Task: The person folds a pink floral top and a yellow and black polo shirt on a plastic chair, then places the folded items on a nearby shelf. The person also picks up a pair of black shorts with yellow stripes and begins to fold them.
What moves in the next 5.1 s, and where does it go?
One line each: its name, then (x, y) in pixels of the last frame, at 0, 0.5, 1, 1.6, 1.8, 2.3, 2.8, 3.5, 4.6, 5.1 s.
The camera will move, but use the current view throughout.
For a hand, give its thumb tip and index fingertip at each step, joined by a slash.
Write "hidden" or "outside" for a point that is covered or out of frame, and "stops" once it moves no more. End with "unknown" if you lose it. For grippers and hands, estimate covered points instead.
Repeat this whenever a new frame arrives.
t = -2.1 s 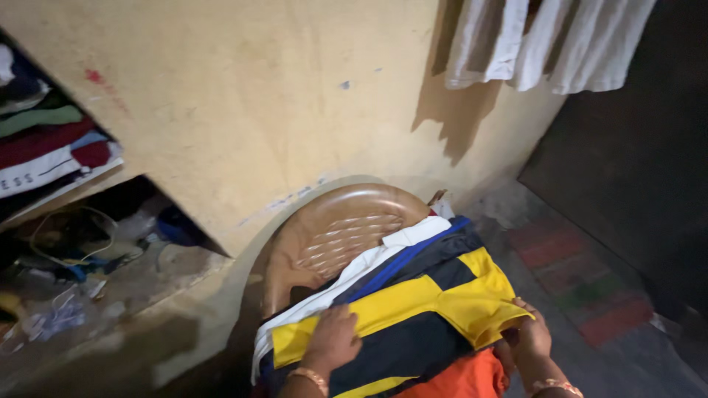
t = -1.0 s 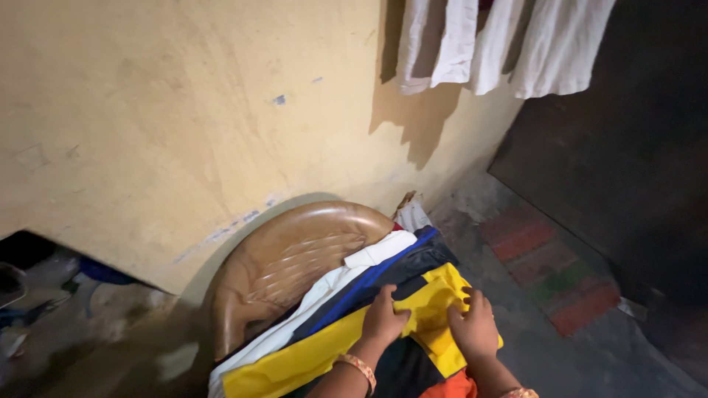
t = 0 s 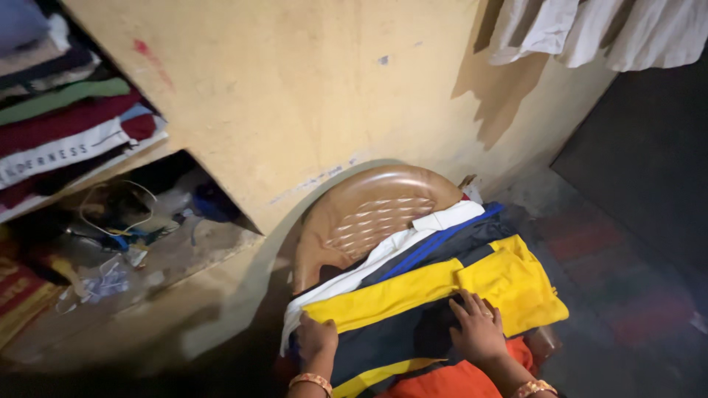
yellow and black polo shirt: (426, 315) (423, 312) (422, 316) (454, 314) (458, 309) (480, 301) (497, 297) (499, 293) (519, 283) (515, 270)
left hand: (329, 322)/(304, 312) (326, 322)/(315, 317) (326, 337)/(319, 330) (385, 326)/(396, 309) (383, 316)/(377, 283) (431, 292)/(434, 271) (503, 259)/(498, 254) (481, 278)/(462, 265) (481, 276)/(478, 269) (455, 261)/(459, 276)
right hand: (452, 331)/(452, 299) (439, 348)/(441, 319) (388, 354)/(393, 327) (388, 315)/(387, 307) (403, 313)/(399, 306) (455, 303)/(450, 293) (533, 285)/(527, 278) (557, 294)/(569, 287) (454, 308)/(495, 278) (538, 248)/(525, 246)

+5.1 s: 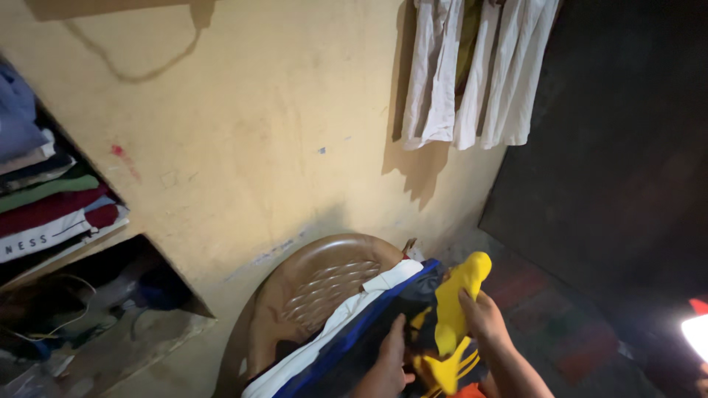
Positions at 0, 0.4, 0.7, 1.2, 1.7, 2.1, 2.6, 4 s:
yellow and black polo shirt: (451, 315) (398, 307) (392, 310) (374, 328) (354, 317) (355, 322) (357, 328) (343, 317)
black pants with yellow stripes: (426, 381) (426, 381) (426, 381) (426, 381) (426, 381) (426, 381) (428, 348) (441, 336)
left hand: (402, 315)/(410, 331) (364, 355)/(408, 371) (353, 323)/(385, 302) (273, 324)/(306, 314) (291, 327)/(295, 318) (316, 346)/(303, 337) (322, 349)/(323, 339) (415, 338)/(406, 308)
right hand: (462, 290)/(453, 291) (426, 280)/(414, 275) (423, 291)/(405, 283) (437, 324)/(425, 321) (408, 306)/(404, 298) (407, 333)/(409, 325) (419, 346)/(419, 335) (433, 330)/(426, 324)

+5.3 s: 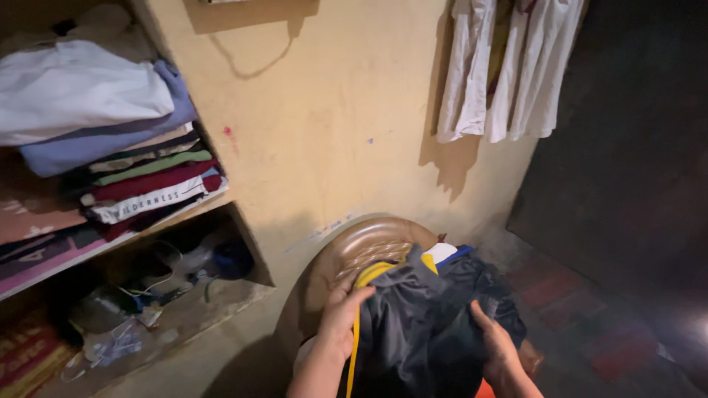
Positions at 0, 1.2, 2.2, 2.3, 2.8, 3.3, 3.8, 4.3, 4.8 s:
black pants with yellow stripes: (418, 337) (539, 344) (443, 283) (439, 284) (404, 292) (400, 307) (405, 299) (406, 326) (415, 273)
left hand: (371, 289)/(372, 272) (465, 292)/(447, 275) (373, 192)/(353, 189) (351, 193)/(345, 186) (409, 202)/(393, 216) (439, 234)/(431, 217) (445, 198)/(433, 173) (447, 258)/(470, 166) (491, 139)/(477, 73)
right hand: (475, 304)/(459, 312) (532, 294)/(510, 291) (574, 188)/(580, 183) (580, 184)/(580, 181) (473, 211)/(467, 214) (468, 228)/(462, 218) (495, 224)/(487, 195) (452, 246)/(445, 215) (430, 283)/(446, 264)

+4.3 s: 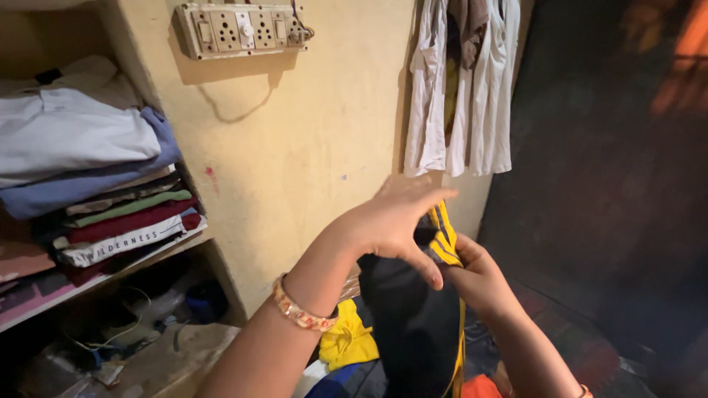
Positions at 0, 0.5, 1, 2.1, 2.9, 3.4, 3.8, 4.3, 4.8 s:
black pants with yellow stripes: (415, 315) (414, 268) (378, 192) (333, 310) (300, 237) (306, 277) (362, 311) (380, 337) (391, 316)
left hand: (436, 271)/(449, 187) (465, 162)/(449, 108) (347, 20)/outside (320, 171)/(295, 141) (258, 105)/(230, 61) (235, 117)/(194, 84) (262, 174)/(249, 156) (285, 209)/(276, 196) (384, 232)/(409, 200)
right hand: (438, 264)/(428, 236) (420, 304)/(433, 283) (472, 353)/(483, 341) outside (426, 385)/(424, 365) outside/(493, 396) outside/(502, 388) (504, 395)/(515, 385) (434, 307)/(448, 276)

